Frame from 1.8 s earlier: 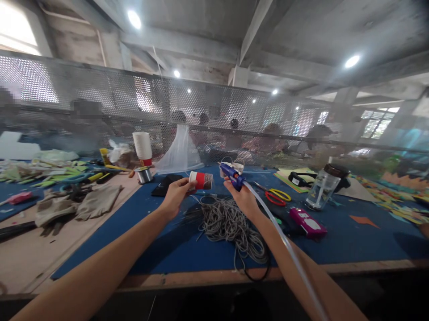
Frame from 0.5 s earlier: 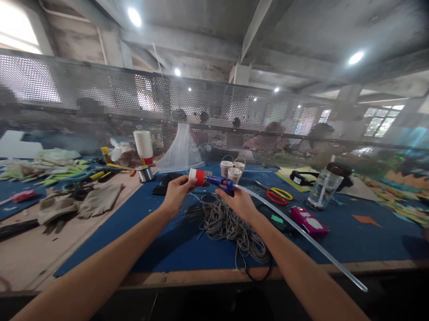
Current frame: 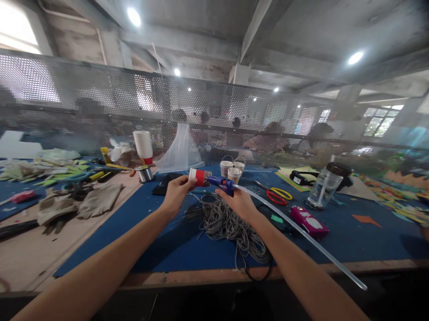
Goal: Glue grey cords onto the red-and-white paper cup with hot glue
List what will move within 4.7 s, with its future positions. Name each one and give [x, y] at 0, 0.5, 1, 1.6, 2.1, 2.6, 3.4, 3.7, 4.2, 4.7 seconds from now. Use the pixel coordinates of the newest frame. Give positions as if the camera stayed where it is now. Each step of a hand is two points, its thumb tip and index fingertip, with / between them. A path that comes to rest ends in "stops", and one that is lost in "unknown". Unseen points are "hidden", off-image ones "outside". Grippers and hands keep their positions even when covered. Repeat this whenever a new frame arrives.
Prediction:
blue hot glue gun: [222, 183] [221, 183] [222, 183] [221, 184] [221, 185] [220, 186] [222, 182] [228, 176] [235, 179] [235, 186]
right hand: [218, 191]/[221, 187] [218, 192]/[221, 187] [218, 192]/[221, 187] [217, 192]/[222, 189] [217, 193]/[221, 190] [216, 194]/[221, 190] [219, 190]/[222, 191] [227, 183]/[228, 188] [234, 183]/[238, 192] [236, 188]/[242, 193]

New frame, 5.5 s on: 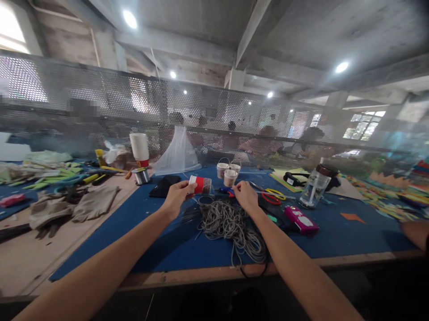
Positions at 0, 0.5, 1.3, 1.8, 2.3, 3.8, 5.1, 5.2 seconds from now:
red-and-white paper cup: [200, 185] [205, 188] [209, 191] stops
left hand: [200, 184]/[198, 186] [204, 186]/[204, 188] [206, 191]/[207, 193] [208, 192]/[209, 195] stops
right hand: [234, 187]/[236, 188] [215, 193]/[217, 188] [221, 189]/[219, 189] stops

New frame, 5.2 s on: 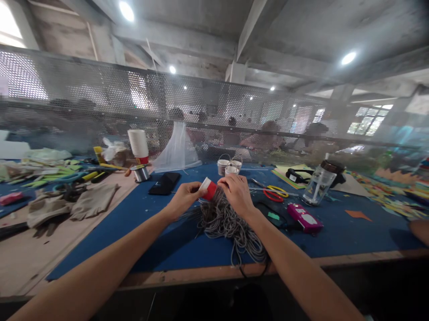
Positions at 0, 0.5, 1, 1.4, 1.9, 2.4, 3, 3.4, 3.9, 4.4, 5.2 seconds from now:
red-and-white paper cup: [211, 190] [211, 190] [211, 190] [206, 184] [206, 184] [204, 183] [205, 183] [201, 180] stops
blue hot glue gun: [226, 188] [226, 188] [226, 188] [226, 188] [226, 188] [226, 188] [226, 188] [226, 188] [230, 188] [231, 174] [229, 171]
left hand: [208, 190]/[209, 193] [208, 190]/[209, 194] [209, 191]/[209, 194] [202, 184]/[204, 185] [202, 183]/[204, 182] [202, 183]/[201, 184] [201, 183]/[202, 183] [199, 182]/[198, 181] stops
right hand: [220, 184]/[219, 185] [220, 184]/[219, 185] [221, 184]/[219, 185] [223, 181]/[222, 180] [215, 190]/[218, 179] [218, 188]/[218, 180] [218, 189]/[218, 188] [236, 183]/[239, 186] [235, 190]/[241, 197] [235, 178]/[233, 182] [226, 179]/[224, 179]

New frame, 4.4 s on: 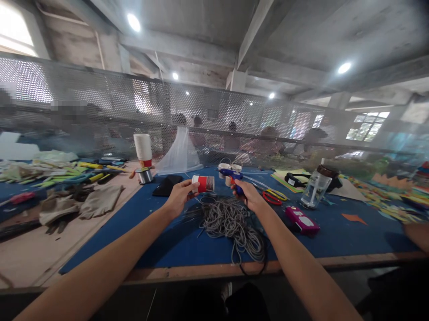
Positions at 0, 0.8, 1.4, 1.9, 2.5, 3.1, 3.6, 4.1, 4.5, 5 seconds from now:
blue hot glue gun: [232, 176] [230, 172] [220, 184] [218, 187] stops
right hand: [235, 181]/[233, 185] [226, 182]/[225, 181] [216, 193]/[218, 189] [214, 195]/[218, 193] [214, 195]/[218, 194] stops

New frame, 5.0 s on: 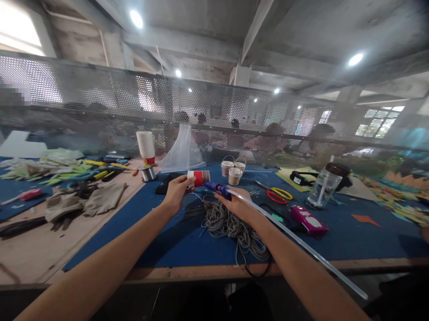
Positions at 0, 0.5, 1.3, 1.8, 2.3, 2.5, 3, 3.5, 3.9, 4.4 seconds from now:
red-and-white paper cup: [198, 178] [198, 178] [200, 180] [200, 181] [199, 180] [199, 180] [202, 182] [201, 180] [206, 184] [209, 186]
blue hot glue gun: [220, 189] [220, 189] [221, 184] [228, 176] [232, 179] [230, 182] [228, 187] stops
left hand: [197, 177]/[196, 179] [197, 177]/[195, 179] [199, 178]/[197, 179] [198, 179]/[197, 180] [195, 183]/[194, 180] [195, 182]/[194, 179] [198, 183]/[197, 180] [199, 180]/[198, 180] [204, 183]/[202, 182] [207, 185]/[207, 185]
right hand: [217, 196]/[223, 195] [217, 196]/[223, 195] [217, 193]/[221, 189] [227, 182]/[229, 189] [233, 182]/[236, 189] [231, 186]/[236, 191] [230, 190]/[235, 190] [210, 190]/[213, 186] [213, 186]/[212, 188] [216, 183]/[216, 184]

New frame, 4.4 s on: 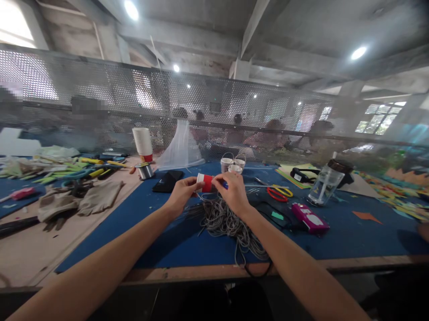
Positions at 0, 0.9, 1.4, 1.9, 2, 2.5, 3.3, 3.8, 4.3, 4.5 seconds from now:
right hand: [215, 180]/[215, 182] [217, 179]/[216, 180] [217, 179]/[217, 181] [217, 178]/[218, 181] [217, 179]/[218, 181] [218, 179]/[218, 181] [217, 179]/[217, 182] [223, 175]/[221, 175] [217, 180]/[217, 174] [216, 182]/[217, 173]

